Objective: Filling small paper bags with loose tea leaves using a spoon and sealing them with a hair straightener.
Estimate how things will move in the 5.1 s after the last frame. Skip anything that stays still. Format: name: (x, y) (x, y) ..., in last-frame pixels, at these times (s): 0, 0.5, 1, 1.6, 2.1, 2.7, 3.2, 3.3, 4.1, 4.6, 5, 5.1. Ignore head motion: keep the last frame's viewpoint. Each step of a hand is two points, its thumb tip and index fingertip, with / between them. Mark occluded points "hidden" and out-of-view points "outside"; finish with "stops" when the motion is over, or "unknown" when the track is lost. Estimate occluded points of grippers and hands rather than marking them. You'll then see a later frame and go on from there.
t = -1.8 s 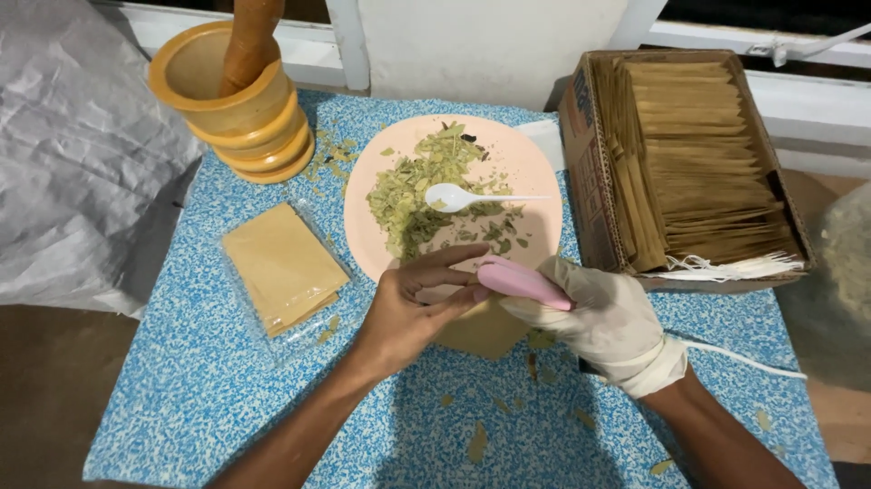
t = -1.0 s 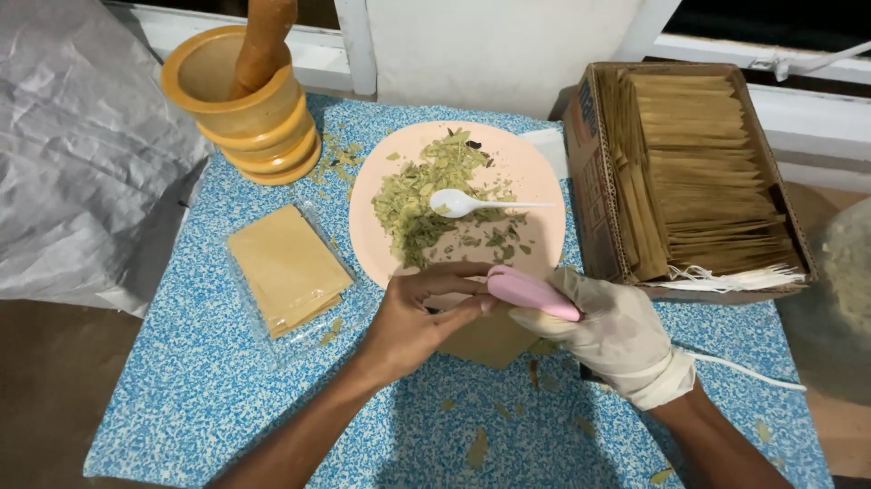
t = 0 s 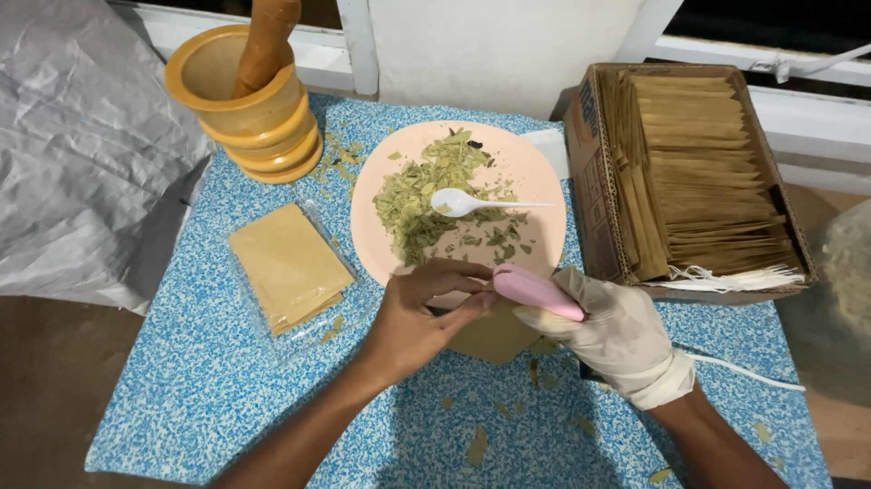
pink hair straightener: (539, 292) (543, 294) (548, 292) (547, 298) (548, 295) (553, 296) (552, 296) (556, 294) (564, 289) (568, 286) (576, 280) (579, 275)
small brown paper bag: (493, 329) (502, 327) (503, 323) (500, 324) (500, 321) (504, 321) (504, 323) (508, 321) (517, 311) (518, 311) (523, 306) (526, 301)
left hand: (491, 304)/(494, 287) (498, 310)/(498, 297) (504, 318)/(500, 296) (500, 341)/(498, 328) (505, 337)/(501, 335) (508, 344)/(507, 328) (513, 342)/(510, 329) (510, 340)/(510, 324) (496, 308)/(487, 314) (501, 309)/(480, 312) (497, 306)/(475, 313) (496, 303)/(475, 313)
right hand: (552, 325)/(536, 283) (576, 274)/(509, 280) (549, 303)/(537, 286) (517, 309)/(546, 302) (528, 313)/(552, 304) (537, 319)/(556, 311) (532, 314)/(545, 302) (539, 310)/(543, 295) (531, 303)/(554, 296) (543, 303)/(569, 296) (559, 296)/(583, 286) (564, 293)/(587, 285)

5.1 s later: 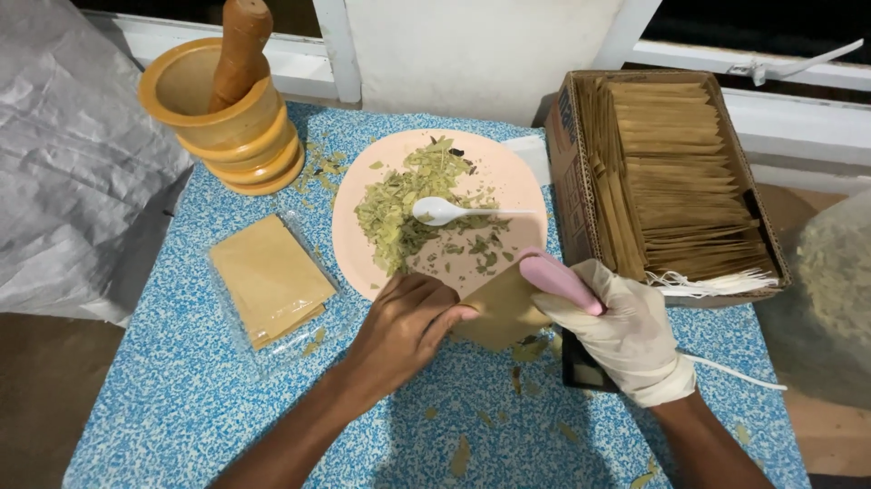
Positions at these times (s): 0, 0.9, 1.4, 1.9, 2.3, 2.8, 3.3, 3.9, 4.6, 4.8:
pink hair straightener: (559, 283) (580, 269) (583, 268) (582, 271) (576, 275) (575, 275) (573, 275) (562, 282) stops
left hand: (474, 314)/(455, 323) (462, 312)/(449, 312) (460, 309)/(452, 308) (459, 310)/(453, 305) (455, 310)/(456, 305) (455, 307)/(454, 303) (457, 310)/(456, 305) (457, 312)/(459, 317) (464, 316)/(464, 317) (465, 316)/(464, 319)
right hand: (544, 301)/(567, 292) (554, 282)/(576, 282) (564, 282)/(586, 281) (558, 285)/(579, 285) (561, 290)/(580, 288) (560, 291)/(580, 289) (557, 290)/(578, 286) (544, 299)/(580, 311) (539, 303)/(571, 310) (542, 306)/(564, 294)

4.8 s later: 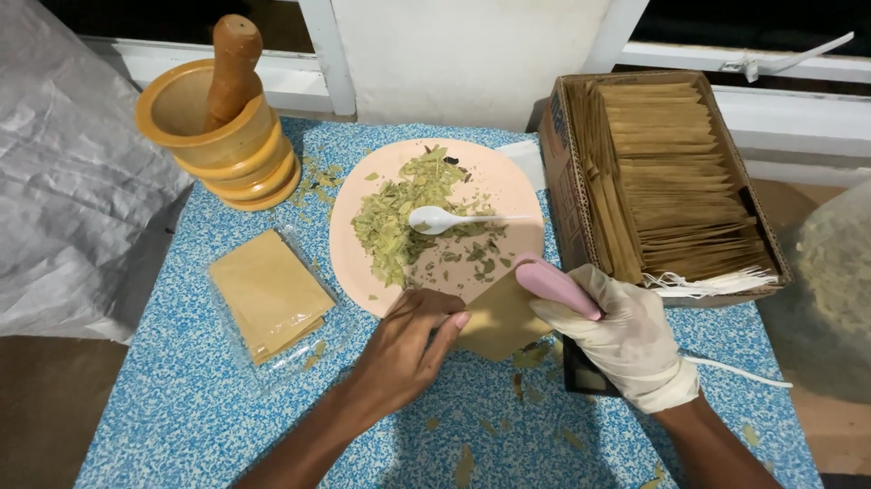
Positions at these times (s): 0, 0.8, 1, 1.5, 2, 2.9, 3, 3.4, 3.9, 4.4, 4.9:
pink hair straightener: (557, 289) (550, 292) (549, 289) (562, 284) (571, 278) stops
small brown paper bag: (502, 319) (498, 322) (497, 319) (505, 314) (513, 306) stops
left hand: (464, 323)/(463, 326) (463, 323)/(467, 316) (462, 322)/(464, 313) (461, 319)/(461, 313) (458, 316)/(456, 310) (453, 316)/(454, 309) (451, 316)/(452, 309) (450, 315)/(451, 312) (446, 306)/(449, 301) stops
right hand: (541, 310)/(563, 296) (527, 323)/(575, 317) (535, 317)/(572, 315) (546, 302)/(609, 315) (567, 294)/(611, 301) (590, 299)/(633, 295) (601, 288)/(633, 293) (585, 300)/(621, 307) (565, 294)/(584, 292) (556, 291)/(578, 288) (558, 291)/(582, 287)

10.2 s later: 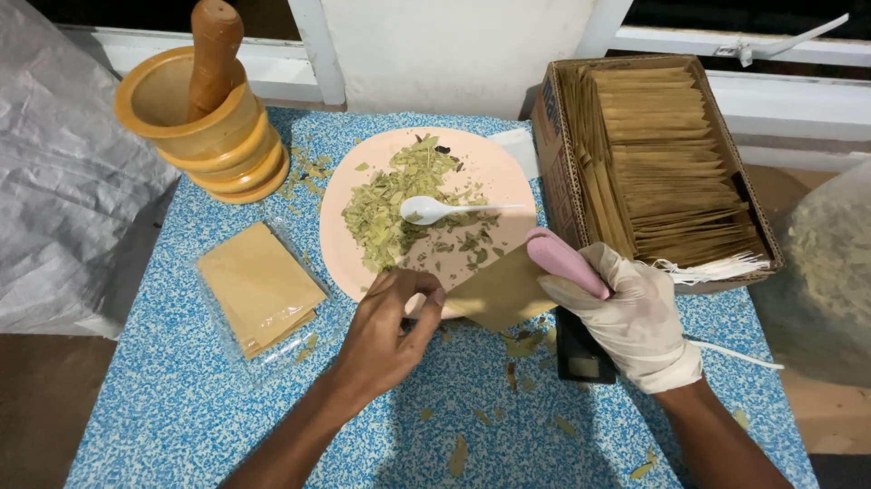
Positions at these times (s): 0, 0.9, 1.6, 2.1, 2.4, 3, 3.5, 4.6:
pink hair straightener: (566, 264) (568, 265) (575, 268) (576, 268) (577, 266) (572, 270) (555, 272) (550, 278)
left hand: (436, 295)/(438, 296) (436, 296)/(443, 291) (433, 292)/(440, 288) (434, 297)/(444, 294) (435, 298)/(443, 297) (440, 295)/(443, 292) (454, 309)/(457, 289) (454, 309)/(467, 301)
right hand: (549, 280)/(574, 274) (554, 282)/(576, 275) (562, 283)/(583, 272) (556, 286)/(575, 277) (562, 283)/(582, 274) (551, 285)/(574, 276) (548, 296)/(557, 282) (532, 301)/(556, 295)

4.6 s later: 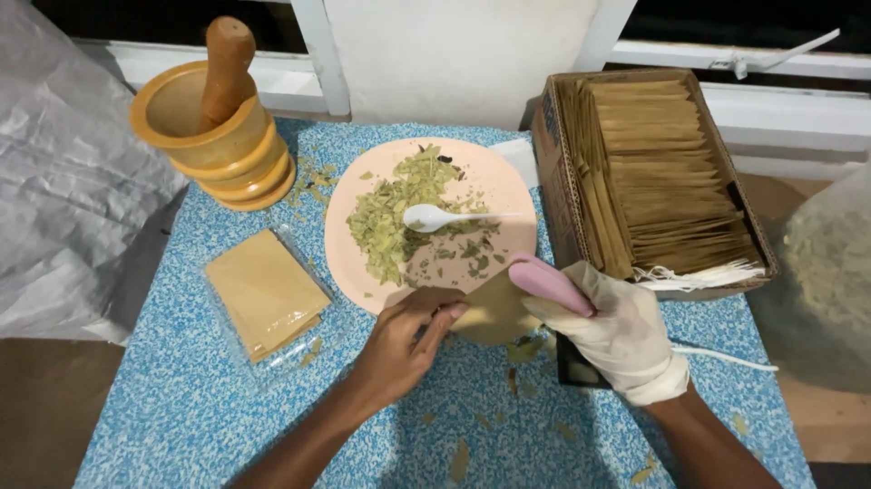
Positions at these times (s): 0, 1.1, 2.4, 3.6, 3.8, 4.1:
left hand: (455, 315)/(468, 307) (454, 303)/(452, 311) (472, 297)/(469, 297) stops
right hand: (532, 307)/(556, 302) (530, 294)/(555, 294) (541, 292)/(561, 290) stops

